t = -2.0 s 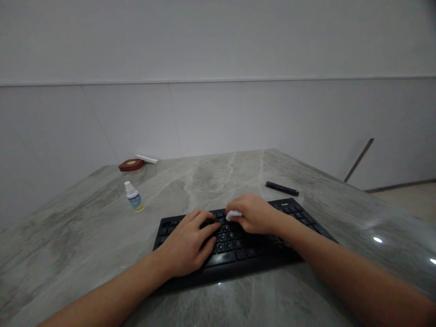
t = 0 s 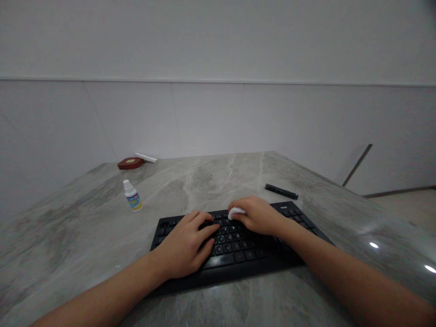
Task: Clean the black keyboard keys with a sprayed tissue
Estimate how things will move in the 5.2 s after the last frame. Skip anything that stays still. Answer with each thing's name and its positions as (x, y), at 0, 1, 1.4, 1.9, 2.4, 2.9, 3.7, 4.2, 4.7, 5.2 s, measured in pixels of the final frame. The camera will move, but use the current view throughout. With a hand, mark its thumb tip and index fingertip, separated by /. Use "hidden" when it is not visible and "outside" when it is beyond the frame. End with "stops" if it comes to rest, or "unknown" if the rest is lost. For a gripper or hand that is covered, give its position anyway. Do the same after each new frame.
folded white tissue: (236, 213) (238, 218) (237, 218) (239, 217) (238, 218) (240, 218) (245, 216) (241, 213) (245, 216) (243, 211)
right hand: (233, 215)/(229, 214) (237, 222)/(232, 223) (241, 220)/(234, 222) (241, 221)/(235, 224) (237, 221)/(232, 223) (240, 224)/(235, 226) (244, 222)/(239, 223) (242, 217)/(236, 217) (244, 220)/(239, 222) (242, 216)/(238, 216)

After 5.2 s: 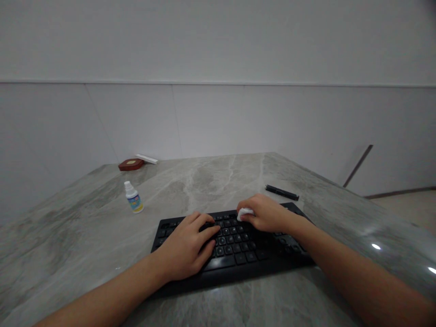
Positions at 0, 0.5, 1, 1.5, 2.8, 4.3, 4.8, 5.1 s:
folded white tissue: (245, 213) (243, 215) (245, 217) (250, 213) (245, 218) (246, 216) (265, 194) (275, 194)
right hand: (244, 217)/(239, 218) (243, 220)/(237, 220) (245, 221)/(238, 222) (248, 219)/(245, 221) (246, 222)/(240, 225) (244, 222)/(242, 225) (264, 201)/(262, 201) (274, 200)/(274, 200)

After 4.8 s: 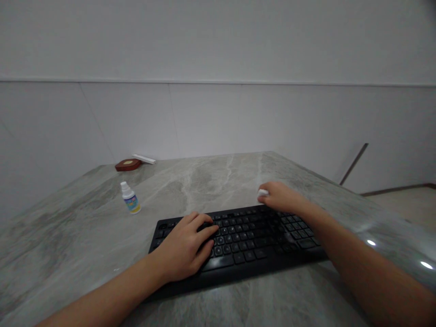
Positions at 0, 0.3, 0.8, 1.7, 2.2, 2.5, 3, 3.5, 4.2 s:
black keyboard: (237, 244) (238, 244) (211, 250) (206, 254) stops
folded white tissue: (263, 193) (273, 193) (259, 200) (221, 224) (222, 223) (222, 222) (220, 226) (221, 222) (222, 227)
left hand: (211, 240)/(222, 230) (215, 247)/(222, 231) (222, 295)/(231, 239) (206, 231)/(216, 233) stops
right hand: (262, 200)/(260, 200) (271, 199)/(272, 199) (258, 203)/(260, 203) (222, 225)/(220, 227) (222, 225)/(219, 227) (222, 225)/(220, 227) (223, 227)/(217, 227) stops

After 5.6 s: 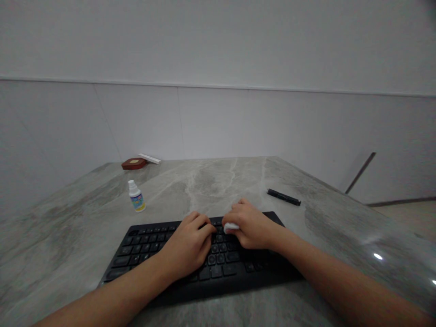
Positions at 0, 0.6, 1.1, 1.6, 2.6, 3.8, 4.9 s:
folded white tissue: (230, 227) (228, 229) (228, 232) (225, 229) (233, 222) (236, 219) (240, 221)
left hand: (210, 233)/(217, 236) (209, 234)/(217, 237) (209, 233)/(218, 236) (209, 234)/(217, 236) (210, 235)/(224, 230) stops
right hand: (231, 229)/(228, 232) (231, 233)/(228, 234) (230, 236)/(228, 235) (223, 230)/(224, 230) (230, 227)/(231, 228) (234, 224)/(235, 226) (238, 227)/(241, 230)

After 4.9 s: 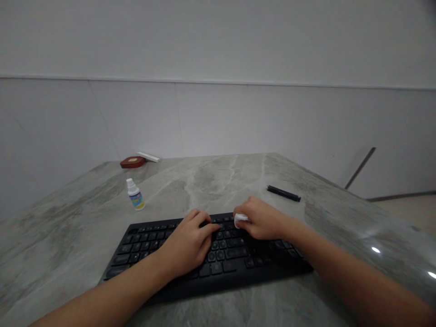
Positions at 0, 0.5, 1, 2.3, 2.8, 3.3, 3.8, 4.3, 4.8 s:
folded white tissue: (240, 218) (242, 218) (231, 223) (232, 217) (231, 220) (232, 224) (239, 216) (240, 220) (232, 225)
right hand: (239, 224)/(242, 227) (241, 222)/(245, 227) (229, 228)/(231, 230) (229, 221)/(228, 223) (228, 225)/(227, 225) (230, 228)/(230, 229) (235, 223)/(238, 226) (236, 224)/(237, 226) (229, 225)/(230, 228)

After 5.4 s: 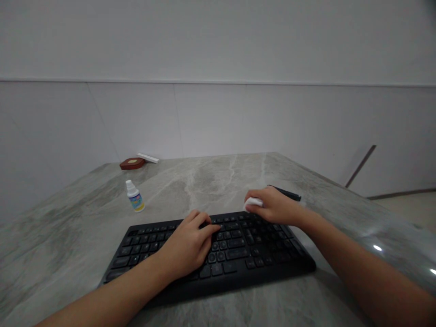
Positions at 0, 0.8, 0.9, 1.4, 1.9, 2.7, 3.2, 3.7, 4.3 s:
black keyboard: (210, 253) (209, 253) (209, 253) (196, 254) stops
folded white tissue: (253, 203) (254, 206) (253, 205) (243, 210) (236, 221) (234, 223) (236, 215) stops
left hand: (210, 234)/(223, 229) (225, 298)/(237, 257) (224, 296)/(238, 259) (219, 250)/(222, 244) (219, 250)/(227, 238) stops
right hand: (248, 207)/(247, 208) (251, 209)/(255, 214) (250, 208)/(254, 214) (241, 212)/(242, 215) (233, 224)/(232, 225) (232, 227)/(231, 228) (234, 218)/(233, 220) stops

